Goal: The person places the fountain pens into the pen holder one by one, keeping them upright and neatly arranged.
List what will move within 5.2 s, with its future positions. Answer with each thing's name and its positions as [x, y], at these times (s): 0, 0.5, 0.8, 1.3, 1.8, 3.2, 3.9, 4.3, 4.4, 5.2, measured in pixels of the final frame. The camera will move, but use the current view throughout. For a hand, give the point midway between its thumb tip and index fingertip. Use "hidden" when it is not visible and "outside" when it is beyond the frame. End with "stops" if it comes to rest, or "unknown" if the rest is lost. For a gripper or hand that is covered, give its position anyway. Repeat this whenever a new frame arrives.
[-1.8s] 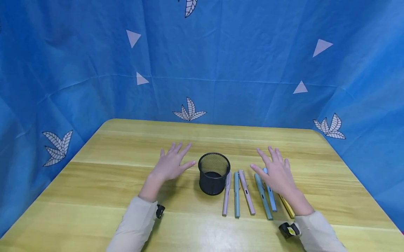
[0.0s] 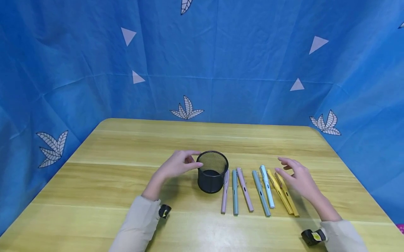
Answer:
yellow fountain pen: [287, 193] [287, 193] [287, 193] [287, 193] [287, 193] [288, 193] [290, 187] [282, 178] [280, 176] [268, 167]
right hand: [277, 162] [280, 166] [283, 169] [283, 169] [281, 175] [279, 177] [283, 172] [278, 163] [277, 162] [269, 152]

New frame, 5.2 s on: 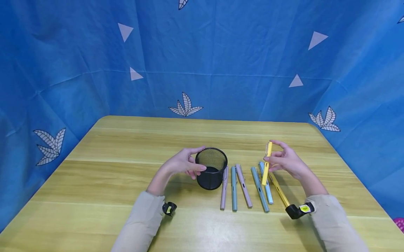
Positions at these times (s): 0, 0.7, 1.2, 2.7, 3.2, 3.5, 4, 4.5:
yellow fountain pen: [267, 164] [259, 160] [251, 155] [235, 147] [230, 145] [225, 147] [221, 149] [217, 150]
right hand: [268, 149] [260, 145] [254, 140] [243, 131] [239, 130] [235, 131] [229, 133] [226, 135]

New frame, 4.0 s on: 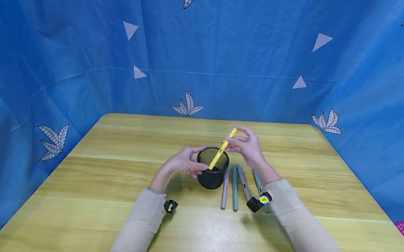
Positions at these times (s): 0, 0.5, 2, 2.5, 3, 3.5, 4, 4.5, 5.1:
yellow fountain pen: [223, 148] [219, 150] [215, 161] [213, 163] stops
right hand: [232, 133] [228, 135] [221, 142] [219, 144] [218, 143] [223, 144] [231, 147] [239, 149] [247, 152]

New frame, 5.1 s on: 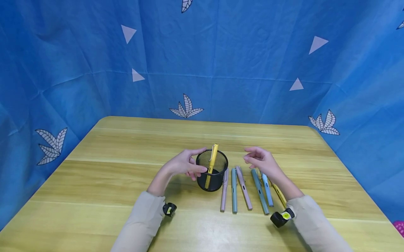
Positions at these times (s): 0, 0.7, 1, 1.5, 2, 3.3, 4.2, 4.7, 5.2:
right hand: [245, 153] [254, 156] [258, 157] [264, 160] [270, 162] [268, 172] [268, 175] stops

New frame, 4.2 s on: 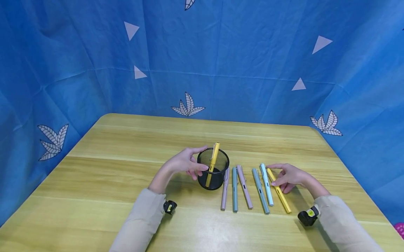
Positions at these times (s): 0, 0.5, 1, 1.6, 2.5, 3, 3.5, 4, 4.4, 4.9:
yellow fountain pen: [279, 190] [279, 191] [278, 191] [279, 190] [276, 180] [273, 176] [268, 172] [262, 166] [258, 163] [254, 159]
right hand: [269, 174] [269, 175] [269, 175] [272, 174] [270, 163] [269, 159] [265, 155] [261, 149] [259, 146] [256, 142]

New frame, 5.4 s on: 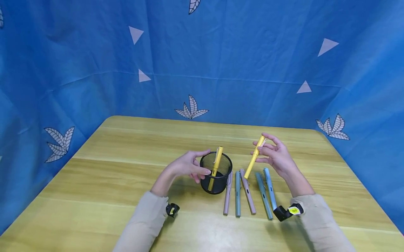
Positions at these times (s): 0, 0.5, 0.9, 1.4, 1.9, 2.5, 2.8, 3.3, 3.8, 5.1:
yellow fountain pen: [254, 157] [253, 154] [249, 151] [244, 148] [235, 150] [229, 155] [226, 158] [221, 165] [220, 169] [220, 169]
right hand: [260, 140] [261, 139] [258, 138] [254, 135] [245, 136] [239, 139] [234, 141] [228, 146] [225, 150] [243, 155]

